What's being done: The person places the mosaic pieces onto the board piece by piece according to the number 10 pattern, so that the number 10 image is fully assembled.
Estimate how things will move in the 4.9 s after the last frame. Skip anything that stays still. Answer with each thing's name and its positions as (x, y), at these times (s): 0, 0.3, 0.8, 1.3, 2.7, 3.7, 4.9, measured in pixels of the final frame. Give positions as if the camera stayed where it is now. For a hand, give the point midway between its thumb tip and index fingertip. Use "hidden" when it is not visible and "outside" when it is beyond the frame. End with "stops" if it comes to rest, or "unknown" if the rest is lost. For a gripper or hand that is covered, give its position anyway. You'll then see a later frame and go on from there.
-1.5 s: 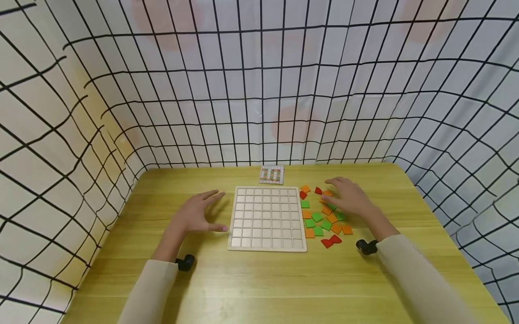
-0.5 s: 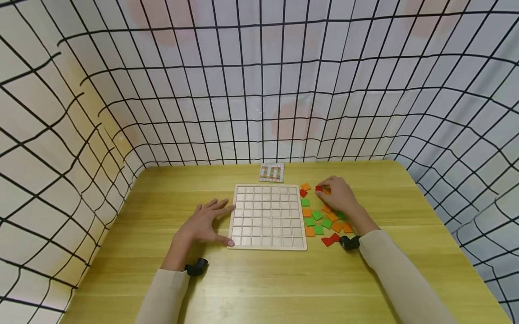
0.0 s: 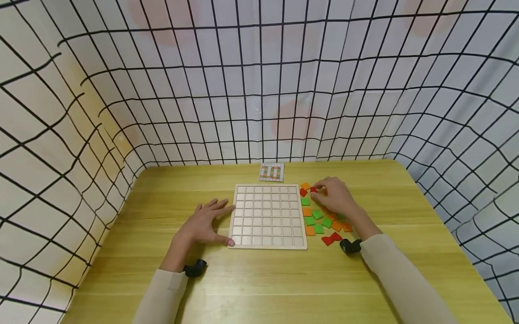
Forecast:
red quarter-circle tile: (313, 190) (303, 192) (287, 193) (284, 195) stops
orange square tile: (328, 191) (328, 191) (328, 191) (328, 191) (328, 191) (334, 190) (292, 191)
right hand: (315, 191) (304, 194) (288, 195) (285, 196) (333, 191) (337, 191) (296, 192)

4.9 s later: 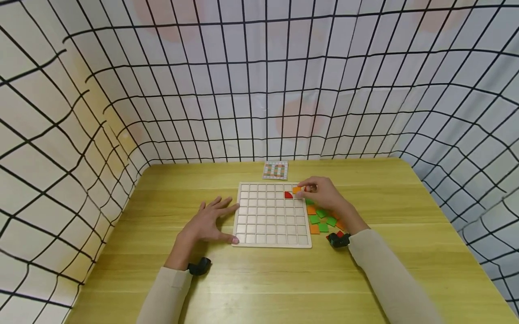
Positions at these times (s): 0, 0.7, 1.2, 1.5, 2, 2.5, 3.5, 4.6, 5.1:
orange square tile: (297, 190) (282, 193) stops
red quarter-circle tile: hidden hidden hidden hidden hidden (309, 191) (316, 193) (294, 190) (278, 191)
right hand: (300, 191) (284, 193) (283, 194) (283, 194) (300, 189) (313, 194) (320, 194) (299, 190) (281, 192)

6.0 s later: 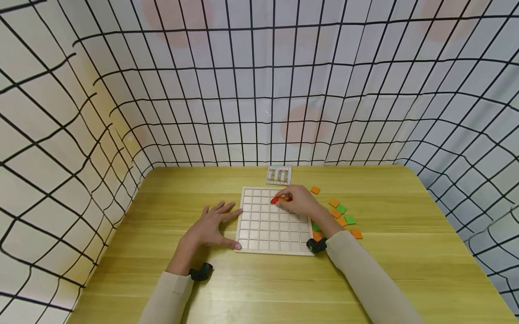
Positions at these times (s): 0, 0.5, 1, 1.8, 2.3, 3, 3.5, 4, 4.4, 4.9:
green square tile: (350, 220) (350, 220) (350, 220) (349, 219) (352, 220) (350, 217) (341, 210) (323, 205) (305, 206) (294, 207)
right hand: (279, 200) (285, 199) (315, 199) (353, 214) (355, 219) (353, 219) (344, 210) (323, 207) (307, 208) (297, 208)

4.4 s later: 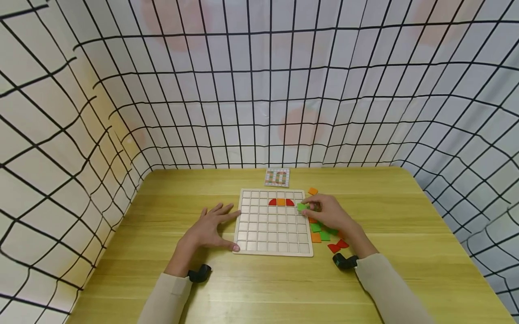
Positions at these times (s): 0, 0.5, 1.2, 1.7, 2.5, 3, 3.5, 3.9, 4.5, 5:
green square tile: (302, 207) (292, 209) stops
green square tile: (339, 210) (339, 210) (339, 210) (341, 210) (344, 209) (346, 210) (346, 209) (333, 205) (300, 204) (277, 207)
right hand: (305, 209) (295, 209) (296, 208) (320, 205) (348, 210) (349, 213) (350, 210) (337, 206) (304, 205) (281, 208)

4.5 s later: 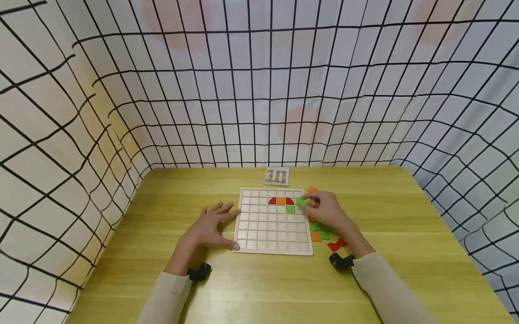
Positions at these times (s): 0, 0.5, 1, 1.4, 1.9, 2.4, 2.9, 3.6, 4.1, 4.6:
green square tile: (300, 202) (277, 206) (272, 207) stops
orange square tile: (333, 213) (333, 213) (333, 213) (333, 213) (333, 213) (333, 213) (333, 213) (344, 212) (345, 211) (346, 207)
right hand: (304, 204) (281, 206) (276, 207) (276, 206) (281, 205) (315, 202) (338, 209) (348, 212) stops

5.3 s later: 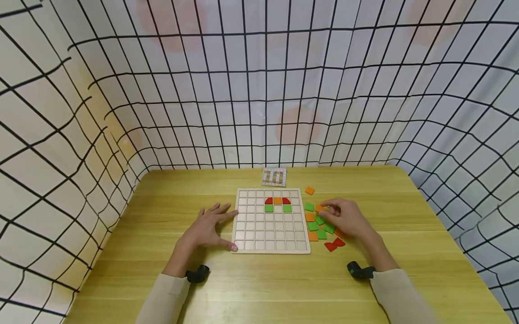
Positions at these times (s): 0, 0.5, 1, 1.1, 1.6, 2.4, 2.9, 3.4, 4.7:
orange square tile: (319, 208) (299, 211) (289, 216) stops
right hand: (323, 210) (301, 213) (292, 216) (292, 216) (292, 216) (308, 212) (327, 214) (339, 217) (340, 214)

